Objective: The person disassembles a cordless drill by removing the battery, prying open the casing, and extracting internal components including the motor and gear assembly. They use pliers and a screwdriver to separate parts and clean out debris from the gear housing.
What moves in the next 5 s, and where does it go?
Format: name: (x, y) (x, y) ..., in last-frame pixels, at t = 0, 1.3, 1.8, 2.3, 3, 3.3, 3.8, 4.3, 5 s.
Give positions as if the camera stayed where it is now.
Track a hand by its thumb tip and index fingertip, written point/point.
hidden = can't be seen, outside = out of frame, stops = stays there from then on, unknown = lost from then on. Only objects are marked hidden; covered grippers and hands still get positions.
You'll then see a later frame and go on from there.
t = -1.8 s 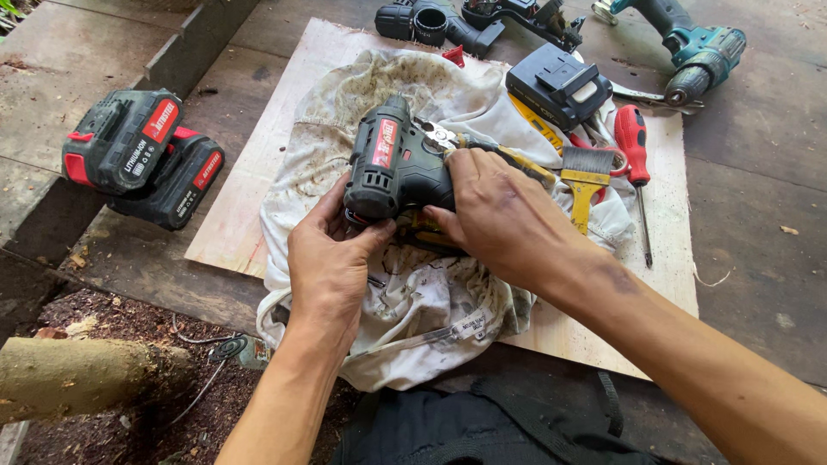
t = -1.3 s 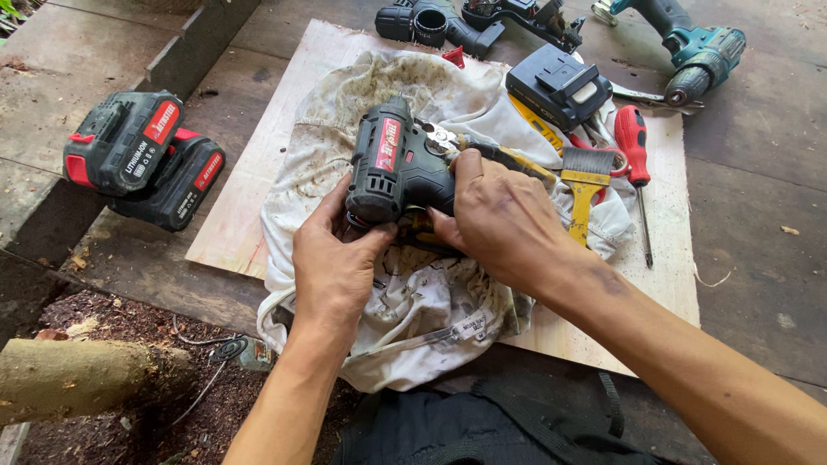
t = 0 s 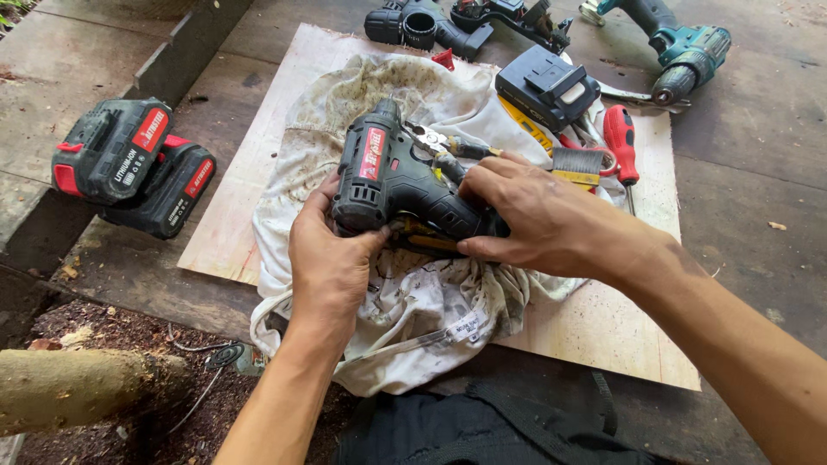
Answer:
black drill casing half with red label: (392, 178) (372, 149) (366, 159) (368, 157) (362, 160) (359, 156) (366, 143) (433, 82) (427, 50)
yellow-handled pliers: (463, 150) (463, 150) (463, 150) (463, 150) (463, 150) (463, 150) (463, 150) (430, 150) (433, 149)
left hand: (392, 230)/(359, 174) (344, 191)/(318, 144) (418, 238)/(432, 247) (433, 248)/(436, 244) (433, 250)/(438, 251) (431, 248)/(438, 250) (438, 239)/(456, 245) (430, 241)/(434, 241) (377, 181)/(364, 144)
right hand: (459, 253)/(474, 205) (401, 212)/(442, 185) (408, 173)/(427, 184) (384, 210)/(429, 182) (389, 226)/(437, 180) (392, 216)/(427, 185) (394, 201)/(440, 190) (439, 149)/(487, 139) (424, 132)/(452, 149)

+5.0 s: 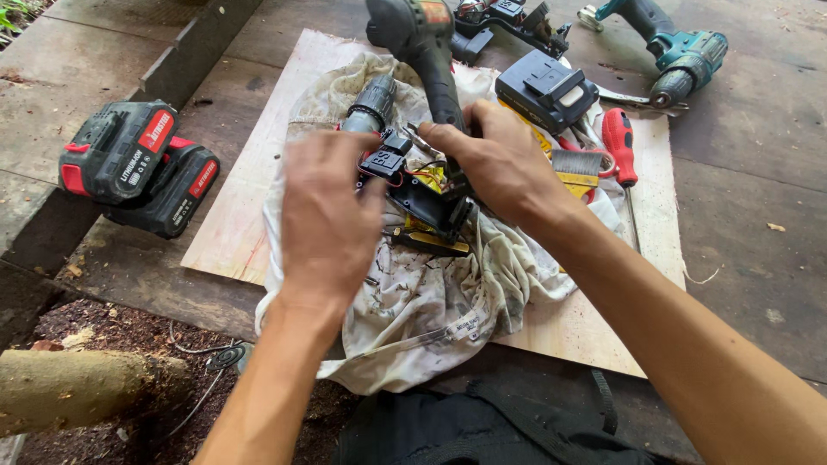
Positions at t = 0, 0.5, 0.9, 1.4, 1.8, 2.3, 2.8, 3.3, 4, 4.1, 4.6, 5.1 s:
black drill casing half with red label: (426, 52) (421, 87) (451, 75) (476, 114) (459, 110) (480, 91) stops
drill motor, gearbox and chuck assembly: (364, 119) (364, 119) (364, 119) (364, 119) (359, 137) (356, 125) (365, 121) (366, 112) (358, 115) (361, 108) (375, 80) (382, 93)
yellow-handled pliers: (433, 149) (443, 165) (454, 167) (458, 176) stops
red plastic selector slider: (335, 139) (335, 139) (335, 139) (335, 139) (335, 139) (335, 139) (335, 139) (337, 133) (324, 140) (323, 135) (319, 146) hidden
left hand: (378, 181)/(365, 144) (442, 185)/(442, 184) (443, 193)/(439, 191) (360, 174)/(339, 152) (356, 190)/(304, 179) (351, 176)/(304, 166) (380, 166)/(340, 131) (369, 146)/(339, 135) (322, 142)/(326, 136) (317, 140)/(318, 135) (316, 144)/(314, 120) (367, 91)/(379, 93)
right hand: (424, 132)/(451, 150) (438, 146)/(442, 161) (459, 132)/(485, 142) (485, 162)/(528, 152) (449, 140)/(468, 131) (385, 84)/(407, 102) (354, 87)/(394, 109) (352, 88)/(369, 103) (346, 63)/(371, 61) (354, 59)/(368, 73) (377, 24)/(390, 52) (385, 30)/(400, 62)

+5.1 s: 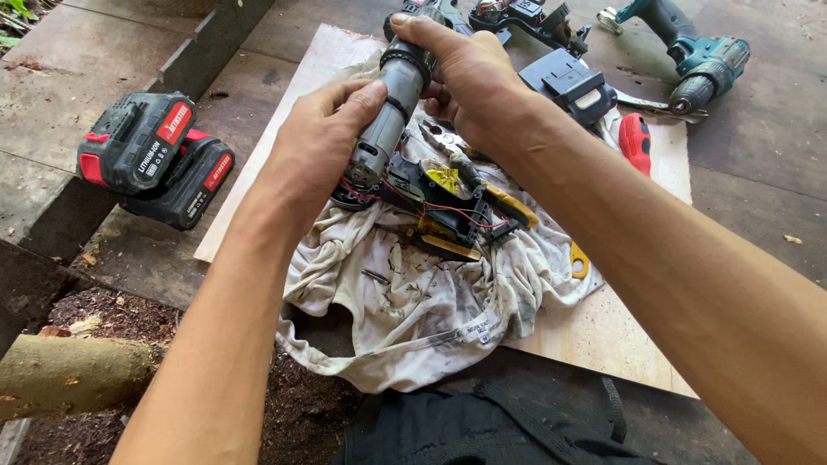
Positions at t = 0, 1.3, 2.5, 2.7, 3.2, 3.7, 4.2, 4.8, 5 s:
drill motor, gearbox and chuck assembly: (398, 88) (375, 110) (373, 111) (373, 111) (378, 113) (377, 113) (383, 112) (392, 109) (388, 107)
small metal pin: (375, 275) (366, 280) (404, 117) (402, 113) (400, 114) (398, 113) (406, 116) (416, 117) (421, 115)
left hand: (382, 85)/(393, 88) (344, 104)/(386, 111) (343, 103)/(389, 112) (344, 103)/(392, 114) (349, 105)/(391, 116) (351, 105)/(392, 116) (360, 108)/(401, 137) (380, 104)/(411, 130) (377, 106)/(405, 123)
right hand: (401, 23)/(415, 57) (383, 293)/(397, 274) (421, 120)/(422, 119) (421, 116)/(424, 116) (417, 117)/(416, 114) (417, 113)/(415, 112) (416, 112)/(412, 127) (433, 119)/(424, 130) (440, 126)/(426, 138)

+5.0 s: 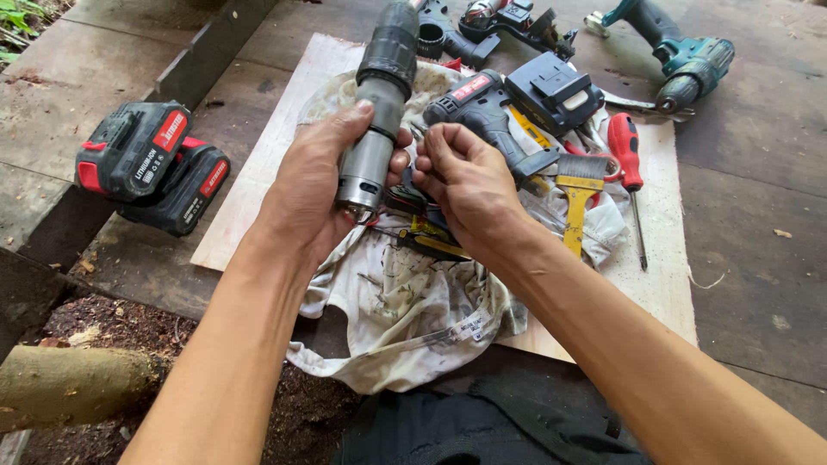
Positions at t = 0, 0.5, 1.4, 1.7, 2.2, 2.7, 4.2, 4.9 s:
drill motor, gearbox and chuck assembly: (380, 103) (381, 101) (394, 101) (394, 102) (391, 105) (376, 104) (322, 91) (351, 148)
black trigger switch with wires: (406, 196) (406, 196) (406, 196) (406, 196) (406, 196) (406, 196) (461, 139) hidden
small metal pin: (415, 113) (428, 108) (427, 91) (414, 92) (394, 94) (374, 96) hidden (376, 158)
left hand: (369, 102)/(397, 119) (388, 116)/(381, 106) (410, 124)/(389, 101) (410, 126)/(388, 105) (403, 126)/(392, 113) (350, 76)/(385, 99) (273, 56)/(322, 48) (334, 136)/(359, 129)
right hand: (432, 123)/(419, 135) (441, 96)/(448, 99) (437, 83)/(440, 81) (423, 98)/(432, 95) (420, 108)/(420, 95) (396, 136)/(404, 124) (459, 162)/(474, 137) (381, 179)/(383, 194)

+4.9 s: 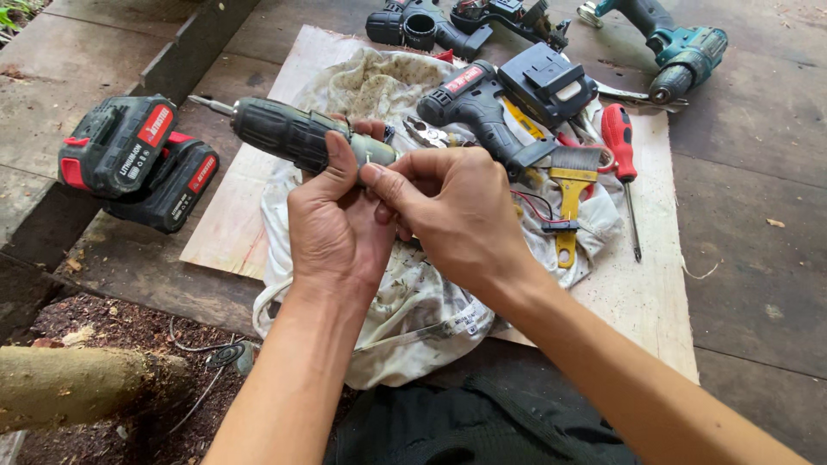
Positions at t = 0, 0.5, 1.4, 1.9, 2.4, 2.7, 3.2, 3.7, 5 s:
drill motor, gearbox and chuck assembly: (342, 147) (336, 146) (353, 132) (365, 124) (367, 144) (377, 141) (380, 134) (378, 133) (379, 140)
left hand: (324, 135)/(350, 128) (340, 131)/(342, 124) (324, 114)/(348, 100) (342, 110)/(350, 93) (350, 129)/(355, 107) (318, 104)/(358, 99) (327, 83)/(356, 87) (239, 59)/(298, 67) (303, 91)/(335, 69)
right hand: (373, 179)/(375, 194) (383, 172)/(401, 194) (407, 148)/(407, 137) (481, 108)/(462, 111) (431, 198)/(438, 144) (428, 202)/(443, 157) (431, 194)/(446, 139) (444, 185)/(449, 145) (445, 182)/(451, 156)

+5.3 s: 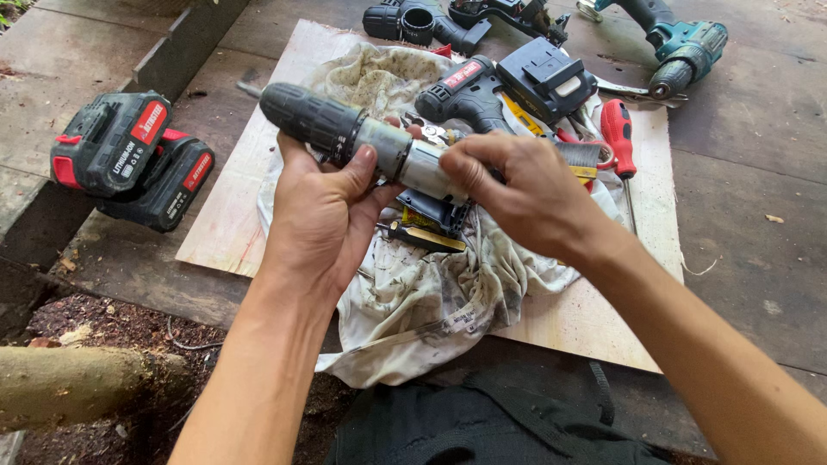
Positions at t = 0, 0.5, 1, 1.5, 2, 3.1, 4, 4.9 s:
drill motor, gearbox and chuck assembly: (372, 145) (385, 150) (387, 148) (390, 155) (386, 160) (394, 156) (401, 158) (395, 149)
left hand: (371, 147)/(334, 99) (384, 167)/(344, 111) (382, 172)/(339, 109) (384, 181)/(353, 121) (388, 181)/(375, 141) (395, 175)/(376, 139) (405, 169)/(388, 145) (417, 166)/(396, 134)
right hand: (449, 163)/(449, 169) (470, 127)/(460, 126) (481, 109)/(483, 99) (451, 136)/(449, 129) (421, 139)/(428, 132) (440, 130)/(441, 125) (436, 134)/(437, 129) (431, 126)/(424, 128)

